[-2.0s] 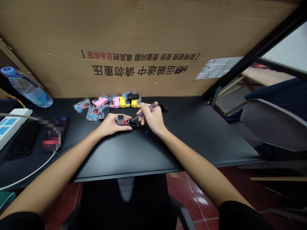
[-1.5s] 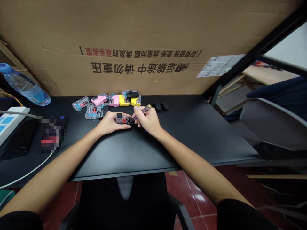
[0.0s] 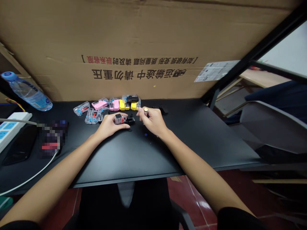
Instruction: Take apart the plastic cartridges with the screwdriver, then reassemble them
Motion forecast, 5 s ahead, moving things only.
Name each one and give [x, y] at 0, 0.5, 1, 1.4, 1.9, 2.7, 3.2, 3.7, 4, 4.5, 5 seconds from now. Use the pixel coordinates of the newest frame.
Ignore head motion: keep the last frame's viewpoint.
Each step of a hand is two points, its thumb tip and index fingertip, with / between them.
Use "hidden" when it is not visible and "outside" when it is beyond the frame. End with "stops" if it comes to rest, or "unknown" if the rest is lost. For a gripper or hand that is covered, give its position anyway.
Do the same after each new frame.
purple screwdriver with gold cap: [146, 112] [137, 118] [142, 119] [135, 126] [144, 115] [140, 119] [141, 118] [141, 118] [142, 118] [148, 114] [139, 121]
clear plastic cartridge with red gear: [120, 119] [111, 113] [111, 113] [111, 113] [112, 114] [114, 115] [114, 115] [114, 115] [114, 115] [117, 118] [122, 123]
black plastic cartridge cover: [130, 121] [123, 111] [122, 111] [123, 111] [124, 112] [125, 113] [125, 113] [125, 113] [125, 113] [127, 117] [132, 127]
small black ring: hidden [130, 130] [130, 130] [130, 130] [136, 118] hidden hidden hidden hidden [141, 117] hidden
left hand: [130, 126]/[128, 117] [122, 113]/[117, 110] [122, 114]/[117, 111] [122, 114]/[118, 110] [123, 116]/[119, 110] [124, 116]/[120, 111] [124, 117]/[120, 111] [124, 117]/[120, 112] [124, 117]/[120, 112] [126, 121]/[124, 116] [130, 130]/[129, 124]
right hand: [138, 109]/[139, 118] [137, 118]/[129, 112] [138, 121]/[132, 121] [129, 133]/[130, 130] [138, 117]/[139, 118] [135, 121]/[134, 119] [136, 120]/[133, 116] [136, 120]/[132, 116] [140, 120]/[134, 118] [146, 116]/[142, 117] [132, 123]/[131, 125]

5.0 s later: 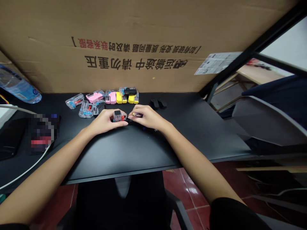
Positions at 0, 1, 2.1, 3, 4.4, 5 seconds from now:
purple screwdriver with gold cap: [137, 115] [143, 110] stops
clear plastic cartridge with red gear: [119, 116] [125, 117] [126, 117] [126, 116] [127, 118] [128, 124]
left hand: [128, 124]/[126, 118] [127, 123]/[122, 121] [126, 123]/[120, 123] [126, 122]/[121, 123] [127, 124]/[125, 122] [125, 125]/[127, 121]
right hand: [130, 117]/[128, 119] [135, 98]/[136, 114] [137, 96]/[136, 112] [135, 100]/[137, 115] [139, 95]/[139, 113] [139, 99]/[138, 113]

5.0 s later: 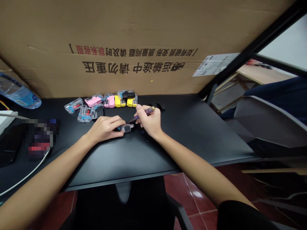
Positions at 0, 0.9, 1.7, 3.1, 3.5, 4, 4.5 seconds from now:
purple screwdriver with gold cap: [141, 115] [139, 121] [156, 104] [158, 102] [158, 101] [156, 102] [156, 102]
clear plastic cartridge with red gear: [126, 128] [121, 125] [120, 118] [110, 112] [112, 112] [118, 123] [113, 121]
black plastic cartridge cover: hidden hidden [130, 121] [150, 104] [151, 104] [148, 103] [147, 104]
left hand: [123, 129]/[125, 125] [121, 126]/[122, 122] [121, 122]/[117, 123] [111, 117]/[110, 116] [115, 114]/[112, 117] [121, 121]/[123, 113] [108, 111]/[109, 108]
right hand: [136, 103]/[135, 117] [130, 114]/[136, 125] [146, 95]/[140, 104] [151, 104]/[156, 106] [152, 106]/[155, 104] [150, 103]/[153, 103] [149, 105]/[154, 105]

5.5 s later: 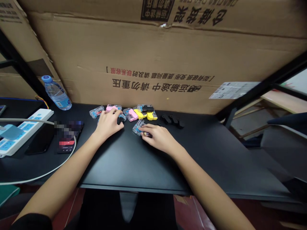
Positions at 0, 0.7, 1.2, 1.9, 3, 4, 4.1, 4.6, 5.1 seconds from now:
purple screwdriver with gold cap: [147, 134] [144, 134] [141, 138] [157, 126] [155, 124] [161, 120] [159, 121] [150, 132] [160, 126]
clear plastic cartridge with red gear: [139, 128] [136, 128] [132, 130] [111, 117] stops
clear plastic cartridge with black cover: [121, 118] [118, 119] [119, 115] [131, 122] [140, 124] [137, 125] [135, 128] [134, 130] [131, 129]
left hand: [120, 121]/[122, 114] [119, 123]/[119, 120] [123, 118]/[122, 115] [131, 127]/[132, 121] [139, 126]/[138, 118] [132, 127]/[140, 116] [136, 133]/[145, 122] [140, 134]/[140, 131] [141, 135]/[139, 133]
right hand: [143, 134]/[137, 130] [141, 136]/[135, 129] [137, 138]/[131, 133] [151, 121]/[145, 120] [142, 124]/[142, 116] [150, 120]/[149, 120] [148, 121]/[147, 121] [142, 132]/[141, 135] [151, 120]/[145, 125]

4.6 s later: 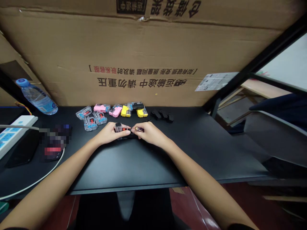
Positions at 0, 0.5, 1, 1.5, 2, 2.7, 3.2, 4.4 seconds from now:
purple screwdriver with gold cap: [140, 130] [148, 123] [145, 126] [146, 123] [147, 123] [143, 119] [144, 122] [143, 122]
clear plastic cartridge with black cover: [122, 129] [119, 128] [121, 131] [126, 133] [128, 134] [127, 133] [127, 131] [124, 127]
left hand: [130, 133]/[130, 130] [130, 133]/[129, 131] [132, 142]/[133, 129] [135, 144]/[136, 132] [136, 143]/[136, 132] [136, 142]/[136, 132] [135, 138]/[133, 128] [133, 135]/[132, 126]
right hand: [132, 130]/[131, 133] [139, 117]/[134, 123] [139, 115]/[135, 129] [136, 113]/[138, 127] [136, 114]/[138, 128] [135, 112]/[137, 125] [137, 111]/[136, 124] [137, 111]/[136, 126]

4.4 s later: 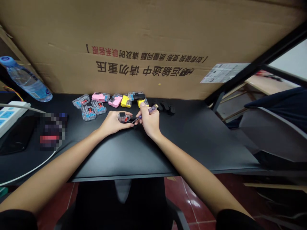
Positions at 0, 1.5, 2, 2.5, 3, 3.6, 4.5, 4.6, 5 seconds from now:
purple screwdriver with gold cap: [146, 112] [154, 113] [154, 112] [155, 111] [136, 124] [139, 109] [137, 110] stops
clear plastic cartridge with black cover: [125, 118] [124, 118] [123, 117] [116, 110] [109, 106] stops
small black ring: hidden hidden hidden [130, 129] [129, 126] [131, 115] stops
left hand: [134, 125]/[132, 117] [134, 126]/[132, 116] [134, 126]/[132, 115] [129, 113]/[126, 109] [122, 105]/[118, 105] [123, 107]/[119, 105] stops
right hand: [140, 100]/[138, 117] [147, 101]/[143, 115] [145, 102]/[142, 117] [149, 100]/[143, 115] [128, 129]/[129, 126] [129, 112]/[132, 114] [129, 112]/[129, 113] [128, 113]/[129, 113] [128, 116]/[129, 114]

